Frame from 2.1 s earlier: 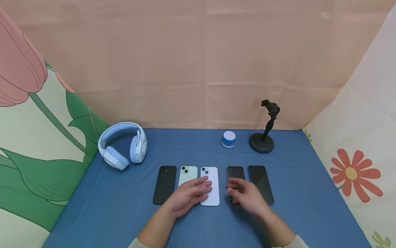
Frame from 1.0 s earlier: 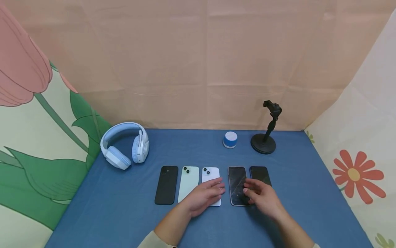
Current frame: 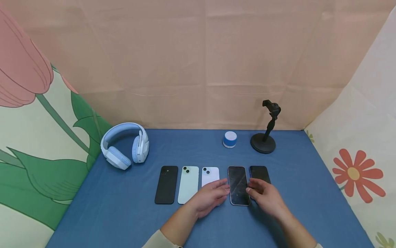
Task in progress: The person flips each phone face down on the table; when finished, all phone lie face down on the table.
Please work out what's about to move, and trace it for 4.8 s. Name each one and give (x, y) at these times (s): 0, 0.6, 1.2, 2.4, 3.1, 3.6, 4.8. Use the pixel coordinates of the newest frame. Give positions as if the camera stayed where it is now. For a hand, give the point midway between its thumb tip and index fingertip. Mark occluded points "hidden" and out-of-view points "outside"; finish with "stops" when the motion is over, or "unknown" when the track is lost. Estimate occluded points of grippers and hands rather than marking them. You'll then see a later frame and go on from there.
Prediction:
right hand: (245, 184) (243, 185) (242, 185) (233, 185) (233, 184) (233, 183) (243, 185)

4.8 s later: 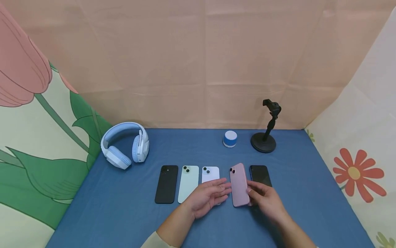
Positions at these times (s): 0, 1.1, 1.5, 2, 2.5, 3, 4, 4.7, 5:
left hand: (223, 183) (223, 185) (223, 185) (222, 185) (221, 185) (222, 186) (234, 187) (244, 187) (247, 186)
right hand: (243, 185) (245, 187) (244, 188) (242, 189) (242, 190) (242, 190) (254, 186) (264, 184) (266, 184)

